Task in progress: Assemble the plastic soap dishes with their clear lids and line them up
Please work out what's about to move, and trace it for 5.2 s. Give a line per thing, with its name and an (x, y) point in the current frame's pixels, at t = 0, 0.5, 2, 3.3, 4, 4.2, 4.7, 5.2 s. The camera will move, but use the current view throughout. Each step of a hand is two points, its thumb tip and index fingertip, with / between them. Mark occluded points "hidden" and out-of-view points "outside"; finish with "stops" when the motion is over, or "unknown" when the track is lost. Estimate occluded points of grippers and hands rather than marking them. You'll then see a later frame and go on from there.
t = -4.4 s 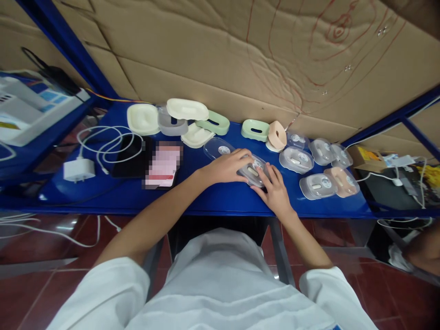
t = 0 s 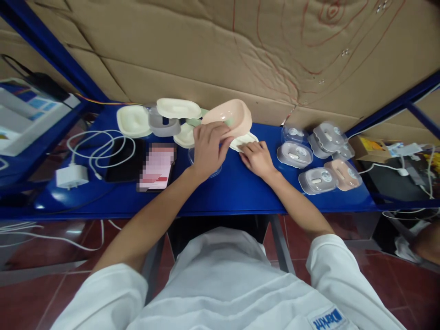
peach soap dish tray: (229, 118) (237, 140) (238, 156) (236, 157) (236, 154) (237, 157) (237, 159) (242, 158)
cream soap dish base: (243, 142) (239, 160) hidden hidden hidden hidden hidden hidden
clear plastic lid: (205, 163) (205, 163) (205, 163) (236, 153) (236, 151) (237, 154) (237, 155) (242, 154)
clear plastic lid: (294, 134) (294, 134) (294, 134) (294, 134) (294, 134) (287, 134) (276, 134) (257, 136)
left hand: (231, 139)/(229, 130) (239, 150)/(240, 145) (196, 155)/(214, 149) (237, 164)/(237, 140) (237, 168)/(240, 144) (233, 170)/(238, 146) (232, 171)/(241, 149) (242, 173)/(247, 146)
right hand: (240, 154)/(236, 150) (251, 159)/(247, 158) (242, 155)/(238, 152) (240, 167)/(237, 142) (240, 165)/(242, 138) (268, 130)/(277, 121) (273, 126)/(281, 125) (245, 176)/(239, 138)

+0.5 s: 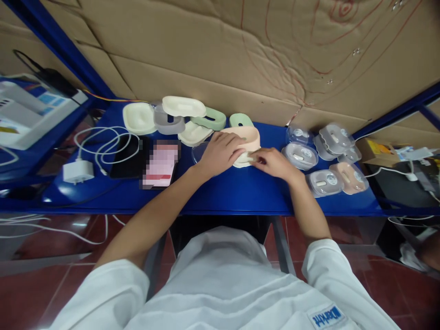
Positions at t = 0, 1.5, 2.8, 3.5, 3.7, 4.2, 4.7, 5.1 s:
peach soap dish tray: (242, 139) (242, 155) (240, 157) (240, 154) (241, 157) (241, 159) (246, 157) (286, 124)
clear plastic lid: (199, 154) (209, 161) (240, 152) (240, 151) (241, 153) (241, 155) (247, 154) (288, 121)
green soap dish tray: (241, 121) (241, 121) (241, 121) (241, 121) (241, 121) (241, 121) (241, 121) (231, 125)
clear plastic lid: (300, 136) (300, 136) (300, 136) (300, 136) (292, 135) (280, 134) (262, 136) (262, 136)
left hand: (244, 149)/(244, 145) (199, 153)/(217, 148) (241, 163)/(241, 140) (240, 168)/(244, 143) (237, 169)/(242, 146) (235, 171)/(245, 148) (246, 172)/(251, 146) (242, 154)/(243, 130)
right hand: (254, 159)/(251, 158) (246, 155)/(242, 151) (244, 166)/(241, 141) (244, 164)/(246, 138) (274, 130)/(283, 121) (278, 126)/(286, 125) (249, 176)/(244, 137) (284, 134)/(291, 116)

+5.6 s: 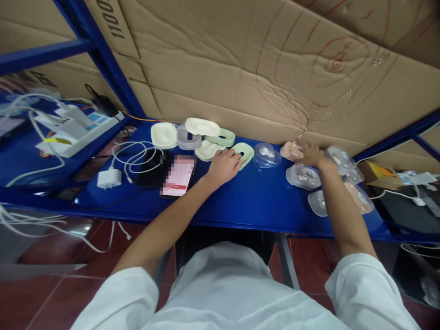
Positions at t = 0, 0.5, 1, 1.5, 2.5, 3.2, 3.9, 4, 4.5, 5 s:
green soap dish tray: (243, 154) (244, 156) (252, 158) (249, 166) (243, 167) (240, 165) (240, 165) (241, 166) (253, 172) (268, 153)
cream soap dish base: (208, 150) (217, 152) (238, 167) (233, 167) hidden hidden hidden hidden hidden hidden
clear plastic lid: (267, 154) (267, 154) (267, 154) (267, 154) (269, 154) (242, 161) (241, 161) (242, 162) (253, 168) (270, 150)
grey soap dish tray: (188, 138) (188, 138) (188, 138) (188, 138) (188, 138) (188, 138) (188, 138) (188, 138) (188, 138) (198, 149)
left hand: (240, 160)/(239, 158) (227, 162)/(232, 152) (239, 174)/(245, 146) (237, 177)/(242, 149) (232, 180)/(240, 154) (236, 175)/(240, 151) (234, 175)/(238, 152) (234, 176)/(238, 153) (246, 181)/(248, 159) (222, 156)/(218, 148)
right hand: (289, 153)/(296, 144) (243, 175)/(238, 164) (247, 172)/(247, 162) (248, 179)/(244, 166) (262, 161)/(268, 153) (249, 174)/(240, 163) (247, 174)/(240, 163) (252, 170)/(247, 159) (257, 169)/(253, 157) (263, 160)/(268, 148)

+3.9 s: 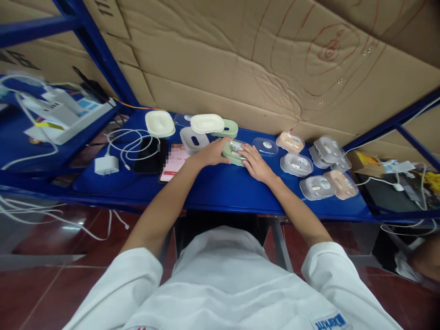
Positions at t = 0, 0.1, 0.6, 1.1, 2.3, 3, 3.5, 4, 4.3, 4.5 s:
green soap dish tray: (236, 153) (237, 154) (248, 160) (263, 141) (267, 139) stops
clear plastic lid: (237, 149) (238, 150) (249, 157) (264, 139) (268, 137) stops
clear plastic lid: (265, 147) (265, 147) (265, 147) (265, 147) (265, 147) (265, 147) (265, 147) (265, 147) (249, 143) (249, 144)
grey soap dish tray: (195, 140) (195, 140) (195, 140) (192, 137) (237, 157) (245, 161) (237, 153) (232, 154) (232, 156) (234, 159)
cream soap dish base: (207, 123) (207, 123) (207, 123) (207, 123) (207, 123) (222, 144) (225, 162) hidden hidden hidden
left hand: (231, 163)/(234, 141) (231, 164)/(234, 142) (241, 169)/(244, 148) (218, 144)/(214, 137) (232, 153)/(236, 154) (215, 148)/(214, 150) (218, 142)/(222, 146) (227, 152)/(225, 143) (232, 162)/(229, 145) (232, 168)/(232, 145)
right hand: (243, 162)/(236, 151) (247, 158)/(242, 148) (252, 157)/(249, 146) (258, 148)/(262, 137) (250, 149)/(245, 146) (246, 166)/(245, 165) (239, 160)/(237, 159) (234, 164)/(229, 161) (247, 153)/(249, 144) (250, 151)/(252, 143)

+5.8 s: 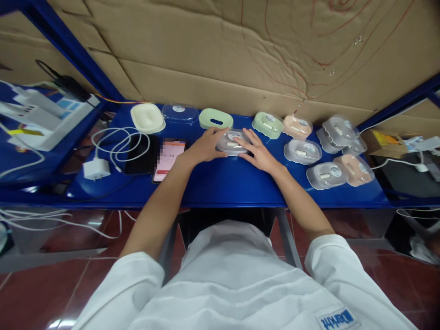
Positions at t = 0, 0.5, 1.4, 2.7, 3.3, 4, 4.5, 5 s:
clear plastic lid: (232, 140) (232, 139) (258, 118) (295, 117) stops
grey soap dish tray: (232, 144) (231, 143) (257, 122) (293, 120) stops
green soap dish tray: (216, 120) (216, 120) (215, 120) (239, 137) (241, 136) (235, 141) (238, 141) (241, 138)
cream soap dish base: (148, 118) (148, 118) (148, 118) (194, 108) (230, 148) hidden hidden hidden
clear plastic lid: (180, 113) (180, 113) (180, 113) (180, 113) (180, 113) (195, 122) (238, 136) (241, 134)
left hand: (228, 156)/(229, 129) (228, 158)/(229, 129) (233, 146)/(230, 118) (184, 119)/(191, 110) (219, 149)/(231, 130) (198, 133)/(198, 116) (235, 143)/(239, 136) (236, 142)/(240, 136)
right hand: (239, 155)/(233, 139) (240, 155)/(232, 140) (258, 138)/(264, 117) (239, 148)/(236, 138) (241, 147)/(239, 142) (239, 155)/(234, 139) (241, 154)/(245, 127) (245, 146)/(247, 127)

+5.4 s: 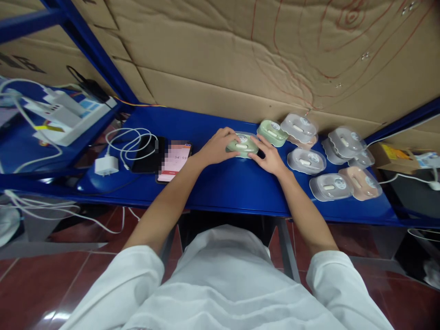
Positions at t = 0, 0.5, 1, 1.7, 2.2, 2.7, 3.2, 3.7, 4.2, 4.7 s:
green soap dish tray: (272, 134) (272, 134) (272, 134) (272, 134) (272, 134) (272, 134) (259, 139) (253, 139) (255, 138) (244, 131)
clear plastic lid: (274, 131) (274, 131) (274, 131) (274, 131) (274, 131) (274, 131) (261, 137) (269, 128) (253, 123) (253, 123)
clear plastic lid: (300, 126) (300, 126) (300, 126) (300, 126) (300, 126) (300, 126) (300, 126) (300, 126) (300, 126) (289, 131)
green soap dish tray: (243, 147) (244, 158) (241, 162) (239, 164) (239, 166) (235, 162) (234, 157) (223, 137) (224, 136) (209, 145)
clear plastic lid: (243, 143) (244, 152) (240, 153) (239, 152) (239, 155) (223, 138) (208, 122) stops
left hand: (241, 154)/(240, 144) (238, 167)/(242, 156) (235, 175)/(236, 161) (234, 175)/(237, 163) (233, 177)/(237, 164) (222, 148)/(222, 139) (234, 170)/(235, 166) (217, 148)/(225, 145) (225, 156)/(231, 149) (217, 157)/(228, 155)
right hand: (249, 155)/(250, 137) (252, 170)/(251, 149) (250, 178)/(249, 152) (249, 181)/(245, 155) (248, 182)/(242, 158) (255, 164)/(258, 139) (259, 145)/(261, 134) (268, 141)/(267, 131) (255, 148)/(253, 141) (284, 135)/(294, 125)

